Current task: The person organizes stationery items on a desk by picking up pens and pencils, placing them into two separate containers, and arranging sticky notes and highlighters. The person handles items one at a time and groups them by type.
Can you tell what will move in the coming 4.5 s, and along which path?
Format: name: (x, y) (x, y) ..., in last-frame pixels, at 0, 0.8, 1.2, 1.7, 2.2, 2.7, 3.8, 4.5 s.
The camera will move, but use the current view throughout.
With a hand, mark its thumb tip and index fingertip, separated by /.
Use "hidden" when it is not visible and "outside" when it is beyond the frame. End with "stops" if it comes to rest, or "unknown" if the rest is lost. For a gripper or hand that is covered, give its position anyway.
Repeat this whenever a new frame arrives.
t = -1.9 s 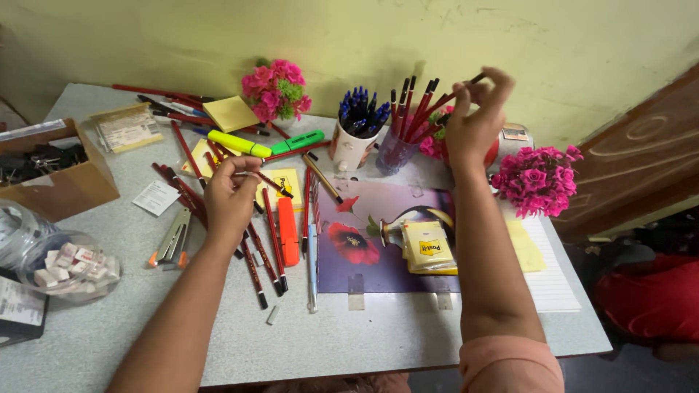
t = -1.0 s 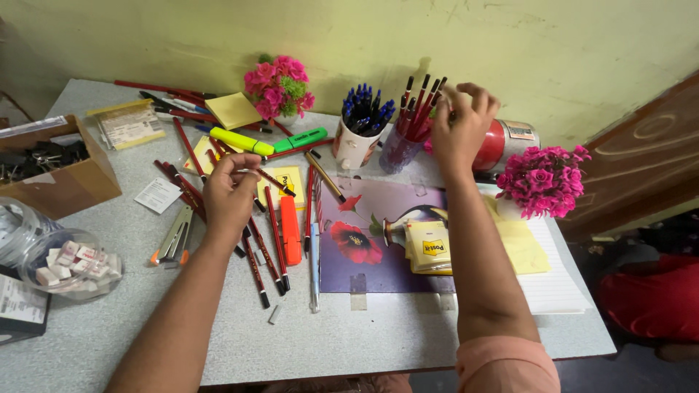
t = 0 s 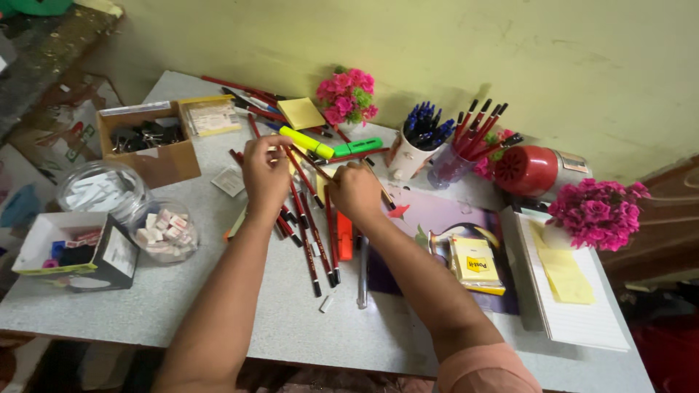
red pencil with black end: (307, 159) (391, 161) (533, 121) (501, 129) hidden hidden hidden hidden
red pencil with black end: (303, 176) (303, 176) (303, 176) (303, 176) (303, 176) (304, 171) (320, 157) (448, 160)
translucent purple pencil cup: (450, 166) (450, 166) (446, 169) (469, 167) (453, 167) stops
left hand: (283, 159)/(288, 143) (397, 167)/(393, 128) (536, 107)/(558, 78) (508, 126)/(504, 122) (455, 116)/(461, 104) (300, 172)/(313, 163) (276, 153)/(261, 145) (396, 165)/(392, 141)
right hand: (332, 180)/(337, 179) (480, 160)/(481, 144) (477, 174)/(496, 149) (451, 169)/(482, 151) (477, 165)/(512, 146) (361, 199)/(352, 185) (375, 177)/(380, 163) (449, 154)/(467, 137)

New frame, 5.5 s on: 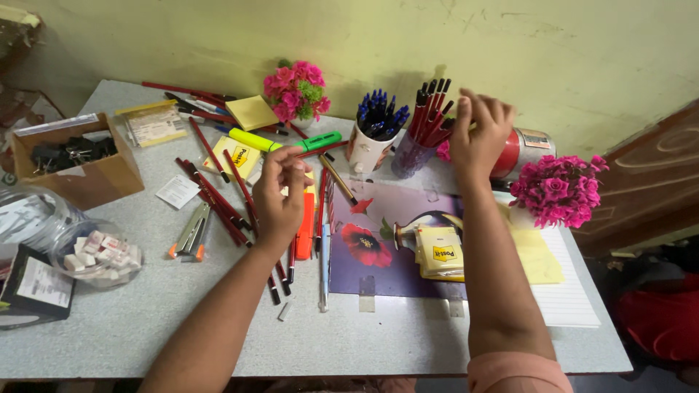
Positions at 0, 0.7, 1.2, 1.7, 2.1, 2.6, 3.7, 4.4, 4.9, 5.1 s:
red pencil with black end: (292, 249) (292, 249) (268, 227) (303, 178) (435, 97) (453, 108) hidden hidden hidden hidden
red and white patterned pen: hidden hidden hidden hidden (343, 205) hidden (329, 197) (401, 120) (398, 89) (388, 111)
left hand: (300, 166)/(298, 153) (239, 165)/(242, 157) (242, 162)/(246, 153) (310, 178)/(314, 168) (385, 79)/(374, 69) (448, 94)/(444, 89) (270, 159)/(268, 155) (263, 155)/(263, 150) (260, 151)/(258, 149) (259, 151)/(257, 150)
right hand: (464, 98)/(463, 93) (302, 239)/(281, 237) (297, 252)/(281, 250) (321, 187)/(316, 168) (432, 147)/(474, 125) (412, 153)/(442, 131) (329, 193)/(333, 188) (413, 113)/(406, 114) (414, 87)/(417, 55) (406, 88)/(402, 79)

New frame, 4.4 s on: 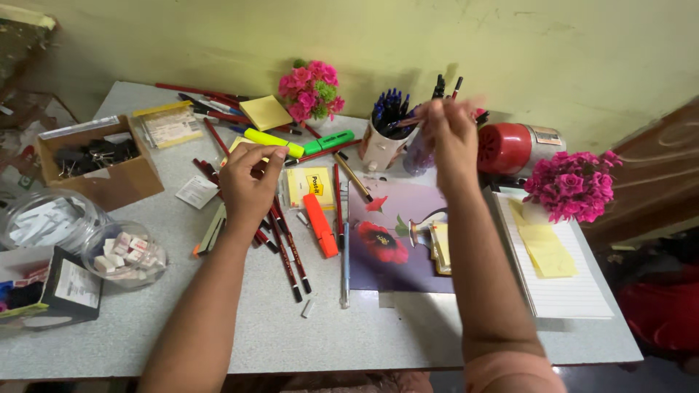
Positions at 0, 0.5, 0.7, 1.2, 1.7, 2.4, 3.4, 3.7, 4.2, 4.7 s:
red and white patterned pen: (421, 118) (417, 87) (405, 109) (402, 116) hidden hidden hidden hidden hidden hidden
light blue pen: (345, 263) (345, 263) (345, 263) (345, 263) (345, 263) (345, 263) (349, 213) (361, 184) (441, 91) (412, 119)
left hand: (283, 152)/(282, 147) (280, 148)/(277, 146) (279, 148)/(276, 147) (278, 149)/(277, 145) (271, 148)/(269, 145) (261, 175)/(261, 166) (338, 214)/(345, 202) (342, 216)/(345, 205) (320, 174)/(316, 153) (309, 166)/(305, 146)
right hand: (429, 111)/(422, 112) (430, 86)/(435, 54) (423, 87)/(419, 78) (422, 106)/(412, 105) (428, 135)/(415, 115) (351, 182)/(340, 179) (370, 174)/(366, 172) (385, 153)/(384, 146) (469, 73)/(481, 71) (422, 98)/(428, 96)

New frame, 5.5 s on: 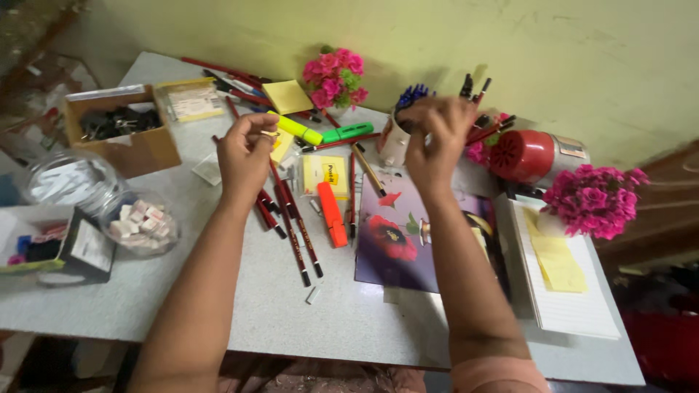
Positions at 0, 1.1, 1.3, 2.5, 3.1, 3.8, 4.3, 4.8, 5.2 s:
red pencil with black end: (280, 183) (325, 150) (341, 160) (504, 112) (517, 117) (514, 122) hidden hidden hidden
translucent purple pencil cup: (445, 154) (445, 154) (445, 154) (445, 154) (445, 154) (443, 166) (282, 118) (270, 138) (274, 131)
yellow Post-it pack: (324, 175) (324, 175) (324, 175) (324, 175) (324, 175) (324, 175) (318, 170) (344, 159) (357, 175)
left hand: (269, 136)/(275, 117) (313, 162)/(316, 170) (328, 172)/(329, 173) (343, 177)/(349, 174) (413, 176)/(423, 159) (432, 159)/(442, 151) (271, 115)/(263, 106) (256, 142)/(256, 129) (260, 138)/(259, 125)
right hand: (423, 129)/(408, 119) (342, 168)/(342, 163) (357, 174)/(352, 157) (518, 92)/(534, 91) (502, 99)/(508, 101) (498, 97)/(503, 96) (311, 190)/(301, 164) (312, 164)/(303, 142) (308, 162)/(305, 144)

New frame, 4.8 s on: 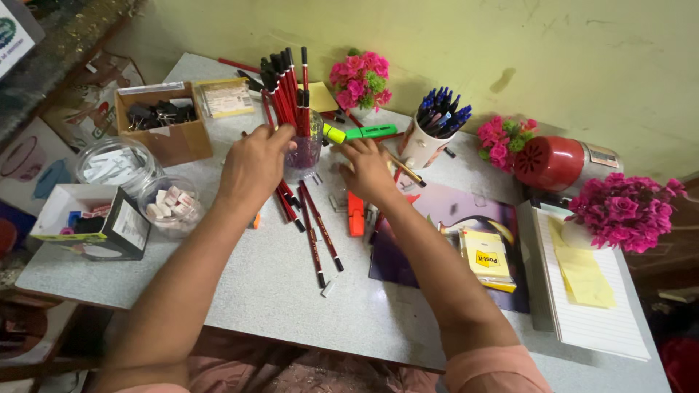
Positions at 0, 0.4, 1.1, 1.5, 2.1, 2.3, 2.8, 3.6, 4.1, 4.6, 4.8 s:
translucent purple pencil cup: (303, 142) (307, 135) (337, 149) (328, 153) (300, 154) (296, 149) stops
yellow Post-it pack: (371, 166) (379, 186) stops
small white eraser: hidden hidden (380, 143) (358, 142) (347, 138) (268, 156) hidden hidden hidden hidden hidden
black binder clip: hidden hidden hidden hidden hidden hidden hidden hidden (352, 121) (342, 170) (344, 174)
left hand: (290, 145)/(290, 133) (294, 141)/(293, 129) (326, 143)/(334, 133) (315, 149)/(322, 144) (282, 149)/(293, 139) (271, 158)/(270, 147) (164, 227)/(143, 200) (211, 204)/(193, 188) (303, 187)/(298, 183) (333, 172)/(333, 159) (332, 179)/(337, 169)
right hand: (340, 170)/(333, 149) (336, 168)/(335, 150) (379, 145)/(381, 148) (357, 147)/(358, 143) (344, 147)/(352, 131) (277, 170)/(276, 151) (173, 192)/(171, 182) (337, 145)/(336, 136) (353, 130)/(357, 130) (352, 167)/(356, 165) (353, 166)/(358, 156)

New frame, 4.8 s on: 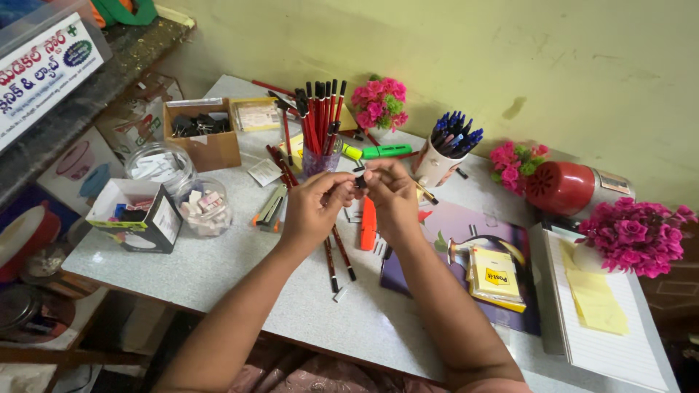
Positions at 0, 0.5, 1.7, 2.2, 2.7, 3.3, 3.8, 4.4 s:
black binder clip: (360, 181) (332, 188) (236, 107) hidden hidden hidden hidden hidden
red pencil with black end: (340, 243) (340, 243) (340, 243) (340, 243) (335, 230) (360, 208) (397, 158) (340, 128)
left hand: (349, 185)/(354, 176) (338, 192)/(331, 170) (225, 130)/(232, 126) (287, 135)/(279, 139) (301, 162)/(301, 160) (329, 184)/(335, 176) (326, 170)/(328, 166) (322, 174)/(303, 134)
right hand: (369, 174)/(373, 166) (343, 194)/(341, 184) (347, 191)/(348, 172) (381, 171)/(379, 163) (334, 223)/(333, 206) (356, 194)/(353, 188) (416, 151)/(450, 131) (356, 114)/(359, 101)

